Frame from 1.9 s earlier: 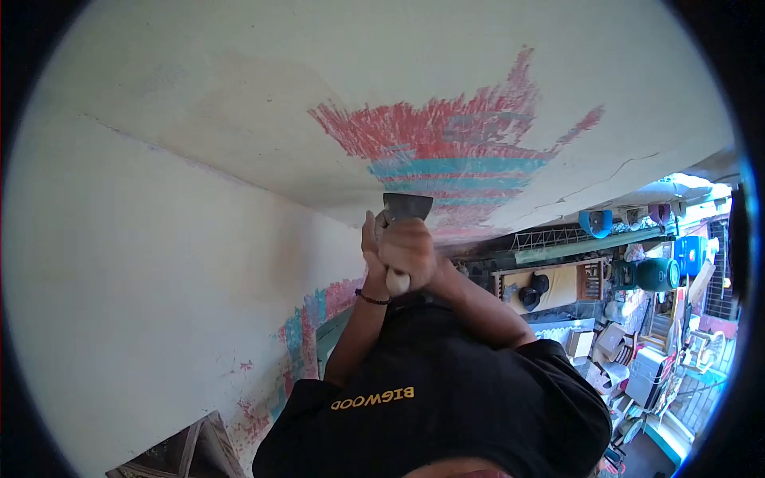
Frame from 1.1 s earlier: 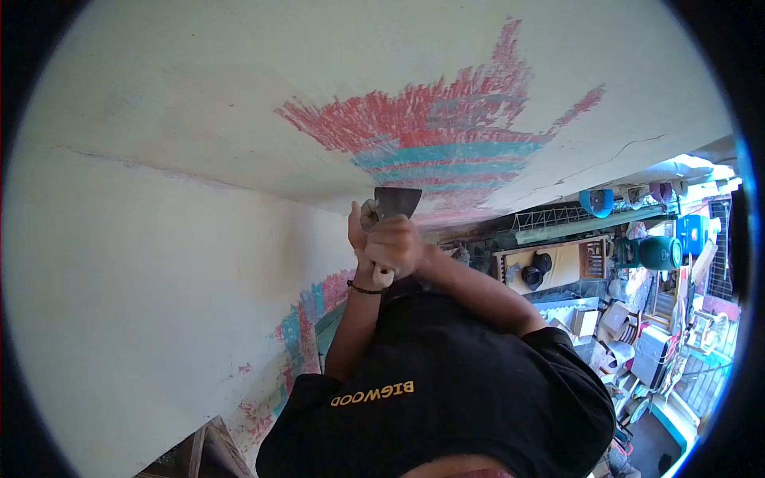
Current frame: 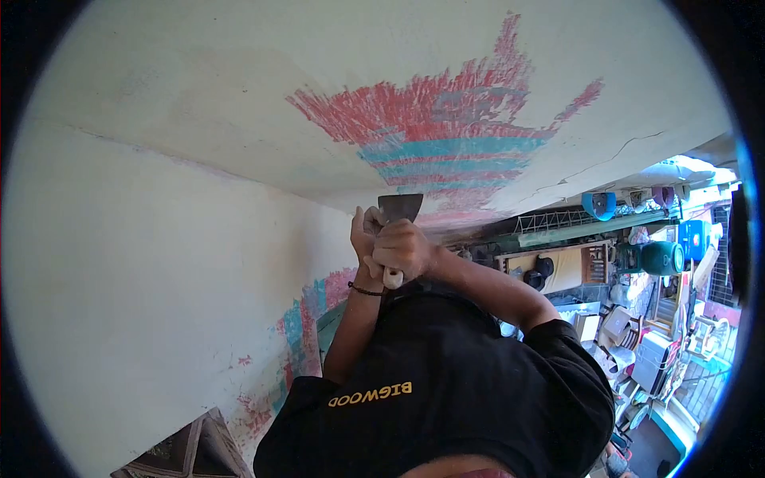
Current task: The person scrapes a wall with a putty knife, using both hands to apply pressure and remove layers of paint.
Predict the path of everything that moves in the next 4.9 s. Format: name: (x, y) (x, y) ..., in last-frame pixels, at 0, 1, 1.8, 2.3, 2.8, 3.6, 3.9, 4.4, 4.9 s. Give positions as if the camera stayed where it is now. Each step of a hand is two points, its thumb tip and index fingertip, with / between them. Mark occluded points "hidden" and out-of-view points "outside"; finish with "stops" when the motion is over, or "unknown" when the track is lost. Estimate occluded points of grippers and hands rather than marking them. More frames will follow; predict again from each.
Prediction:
putty knife with pale handle: (398, 222) (398, 224) (406, 209) (419, 220) (420, 235) (387, 224) (397, 226) (395, 219) (393, 219)
left hand: (356, 205)/(375, 225) (349, 207)/(368, 223) (343, 210)/(364, 225) (394, 210)/(412, 213) (395, 215)/(391, 231) (382, 208)/(385, 205) (391, 206)/(395, 205) (391, 202)/(391, 201) (388, 200)/(387, 198)
right hand: (382, 264)/(388, 257) (378, 269)/(383, 265) (386, 244)/(389, 237) (429, 214)/(432, 231) (459, 232)/(457, 233) (392, 234)/(397, 246) (401, 235)/(403, 247) (395, 226)/(404, 241) (394, 223)/(405, 237)

